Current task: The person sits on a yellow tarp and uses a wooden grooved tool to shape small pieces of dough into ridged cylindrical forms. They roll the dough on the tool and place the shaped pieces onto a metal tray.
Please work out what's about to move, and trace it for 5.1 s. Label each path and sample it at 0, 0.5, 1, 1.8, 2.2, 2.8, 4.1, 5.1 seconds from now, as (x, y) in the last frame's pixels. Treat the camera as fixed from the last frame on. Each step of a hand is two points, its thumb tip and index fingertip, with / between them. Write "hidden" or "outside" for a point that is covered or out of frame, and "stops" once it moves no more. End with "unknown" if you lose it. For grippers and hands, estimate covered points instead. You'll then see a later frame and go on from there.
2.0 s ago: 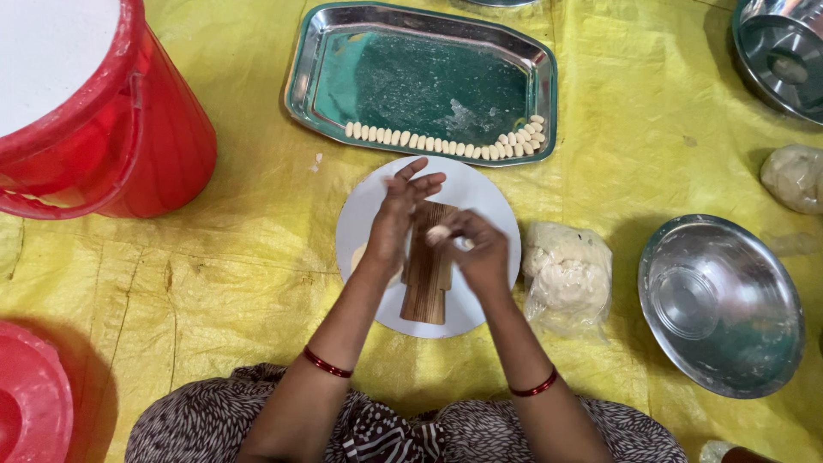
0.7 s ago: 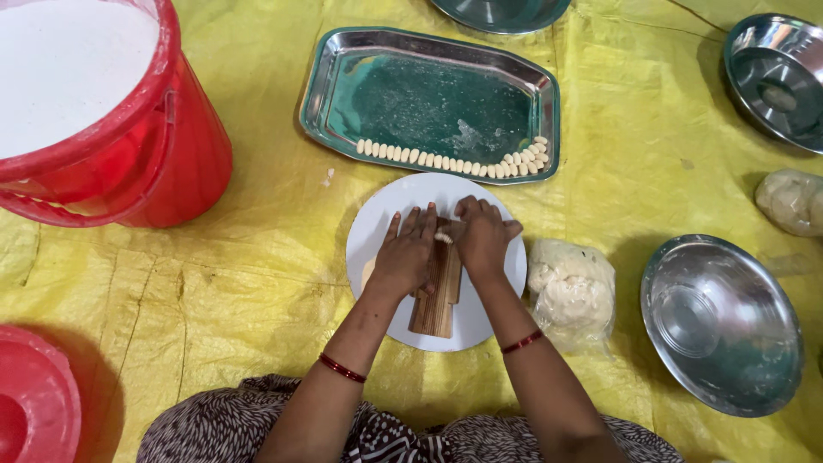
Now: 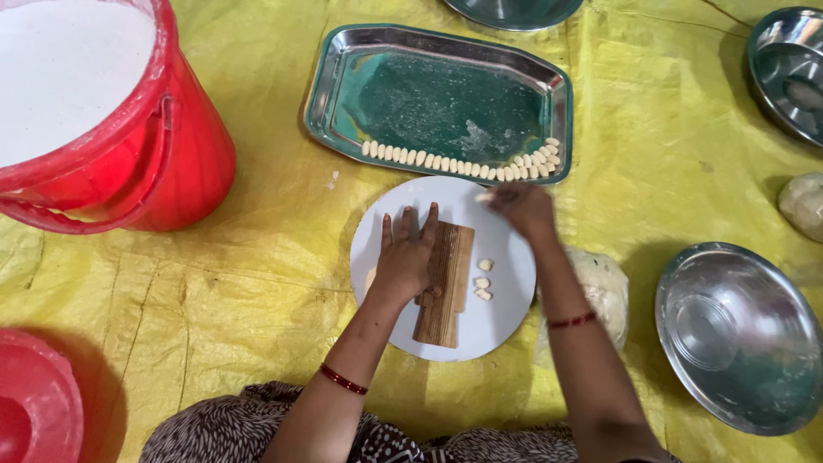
small dough piece: (485, 198) (507, 155) stops
small dough piece: (485, 265) (485, 265) (485, 265) (494, 262) hidden hidden hidden (436, 273)
left hand: (436, 292)/(432, 206) (436, 289)/(432, 208) (438, 292)/(433, 209) (450, 261)/(448, 205) (432, 214)/(485, 215) (422, 220)/(464, 206) (435, 229)/(493, 228) (405, 201)/(472, 195)
right hand: (488, 205)/(493, 194) (510, 154)/(523, 151) (509, 158)/(528, 156) (492, 267)/(491, 254) (430, 283)/(434, 216) (425, 278)/(432, 205) (409, 304)/(413, 217) (458, 261)/(454, 244)

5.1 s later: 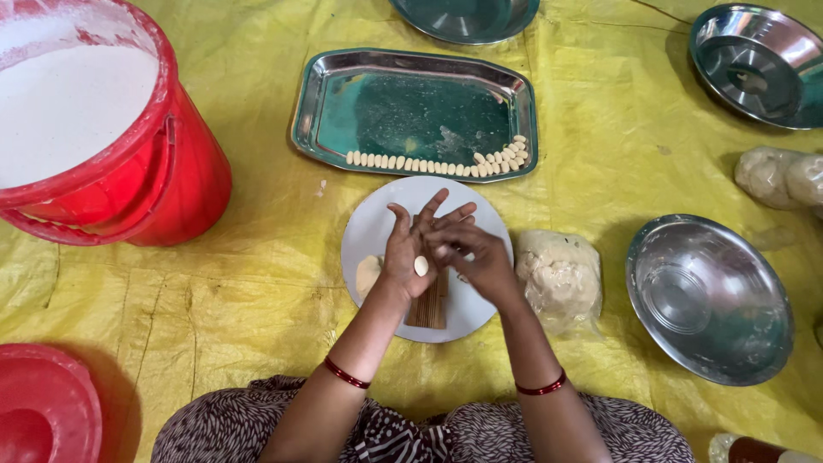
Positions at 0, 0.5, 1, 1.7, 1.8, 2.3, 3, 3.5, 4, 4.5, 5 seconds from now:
small dough piece: (420, 265) (443, 249) (433, 252) (434, 251) (435, 247) (436, 227) (492, 151) (484, 156) (475, 160) stops
left hand: (387, 201)/(448, 192) (379, 203)/(418, 194) (423, 268)/(429, 214) (423, 280)/(423, 207) (423, 281)/(423, 207) (424, 282)/(417, 209) (425, 291)/(415, 214) (425, 293)/(417, 216) (425, 273)/(431, 221) (433, 236)/(436, 218) (411, 222)/(449, 218)
right hand: (440, 252)/(434, 236) (447, 243)/(449, 238) (437, 253)/(436, 239) (432, 255)/(439, 238) (432, 251)/(442, 232) (437, 219)/(446, 206) (492, 160)/(502, 155) (480, 165)/(486, 161) (472, 278)/(469, 250) (461, 283)/(478, 269) (414, 265)/(427, 207)

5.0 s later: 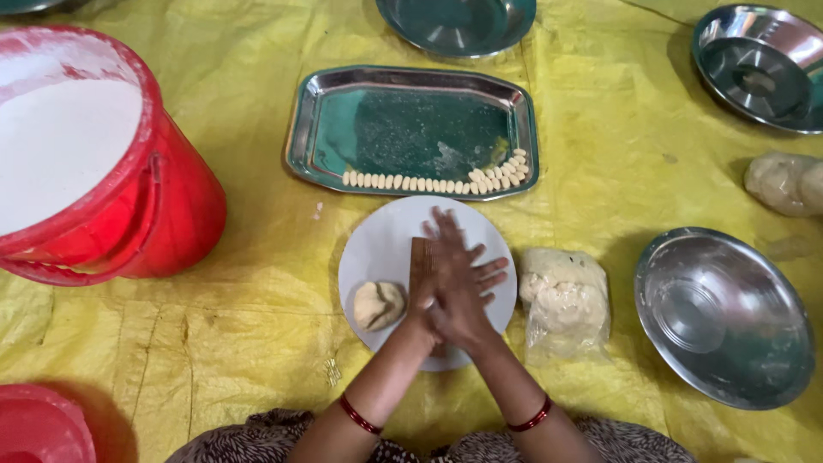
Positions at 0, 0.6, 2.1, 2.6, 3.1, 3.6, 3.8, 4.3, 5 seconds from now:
small dough piece: hidden hidden (432, 302) (428, 281) (430, 282) (432, 266) (432, 260) (433, 253) (473, 169)
left hand: (410, 241)/(449, 235) (425, 284)/(432, 230) (407, 235)/(472, 236) (394, 224)/(416, 213) (421, 298)/(425, 224) (422, 300)/(424, 222) (423, 301)/(424, 220) (427, 302)/(419, 220) (430, 312)/(420, 227)
right hand: (413, 292)/(425, 229) (410, 305)/(428, 235) (455, 282)/(447, 239) (432, 285)/(432, 270) (433, 283)/(434, 275) (439, 268)/(444, 236) (445, 249)/(446, 224) (442, 260)/(445, 248) (474, 172)/(483, 171)

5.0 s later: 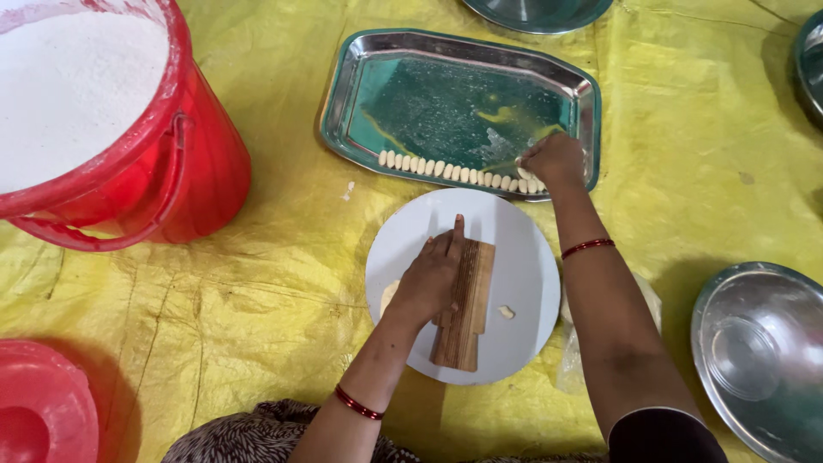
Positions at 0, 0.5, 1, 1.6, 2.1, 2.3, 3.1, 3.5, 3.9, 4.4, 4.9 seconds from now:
small dough piece: (507, 311) (507, 311) (505, 298) hidden hidden hidden (458, 304) (441, 287) (483, 264) (466, 285) (473, 271)
left hand: (454, 309)/(456, 218) (457, 309)/(457, 217) (477, 268)/(475, 211) (447, 235)/(499, 228) (435, 247)/(488, 219) (439, 236)/(506, 226) (435, 235)/(488, 250) (404, 216)/(470, 203) (457, 289)/(452, 221) (443, 305)/(457, 223) (450, 305)/(463, 224)
right hand: (518, 163)/(527, 163) (523, 180)/(524, 178) (493, 300)/(496, 290) (451, 258)/(496, 192) (410, 316)/(432, 223) (421, 316)/(434, 219) (513, 299)/(457, 231) (448, 299)/(451, 278) (474, 268)/(482, 255) (463, 290)/(471, 276) (472, 267)/(488, 243)

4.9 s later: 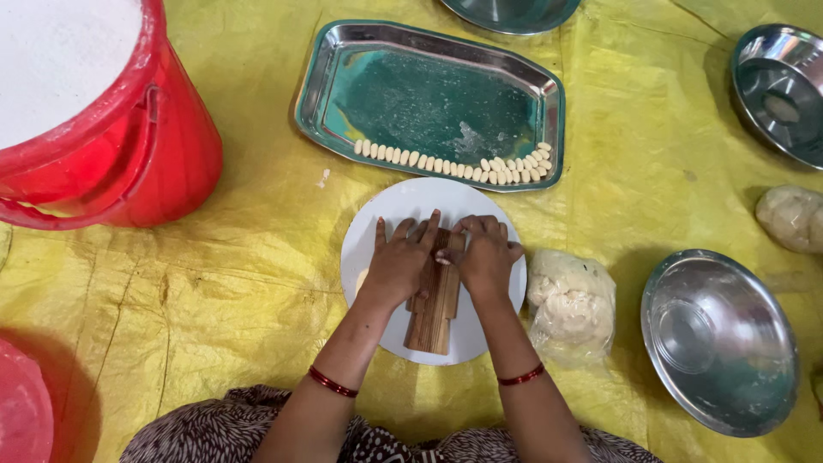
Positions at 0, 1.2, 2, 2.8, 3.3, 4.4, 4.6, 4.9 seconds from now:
small dough piece: (444, 260) (485, 155) hidden (476, 161) stops
right hand: (443, 257)/(458, 233) (492, 156)/(500, 153) (482, 162)/(491, 160) (501, 159)/(488, 155) (515, 161)/(499, 149) (523, 166)/(525, 159) (526, 170)/(525, 164) (520, 164)/(520, 159)

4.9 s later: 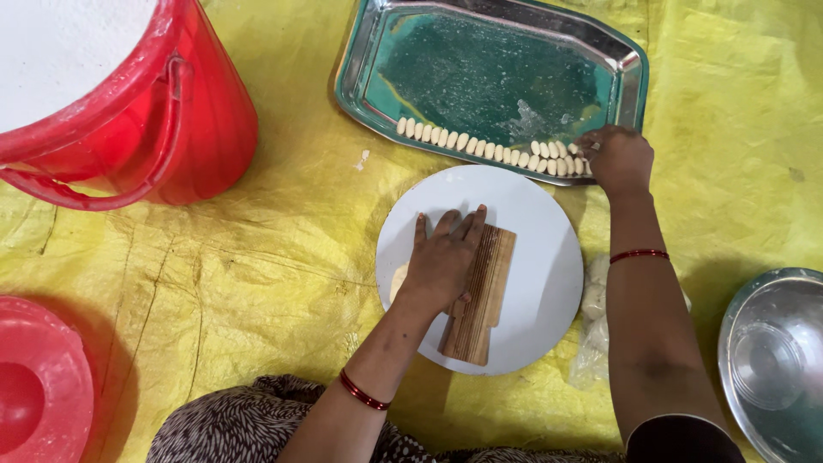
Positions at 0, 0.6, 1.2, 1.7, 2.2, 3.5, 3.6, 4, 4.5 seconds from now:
fist-sized dough lump: (399, 280) (399, 280) (399, 280) (399, 280) (399, 280) (429, 268) (435, 270) (438, 271) (430, 284)
left hand: (461, 296)/(479, 208) (461, 295)/(479, 209) (461, 298)/(480, 209) (461, 298)/(479, 210) (464, 287)/(479, 205) (421, 239)/(430, 234) (433, 244)/(438, 239) (451, 242)/(454, 209) (456, 253)/(459, 228)
right hand: (582, 149)/(582, 143) (573, 152)/(576, 138) (596, 147)/(592, 134) (599, 157)/(587, 140) (619, 164)/(599, 149) (448, 276)/(457, 237) (441, 281)/(456, 234) (446, 276)/(465, 231) (449, 271)/(452, 256)

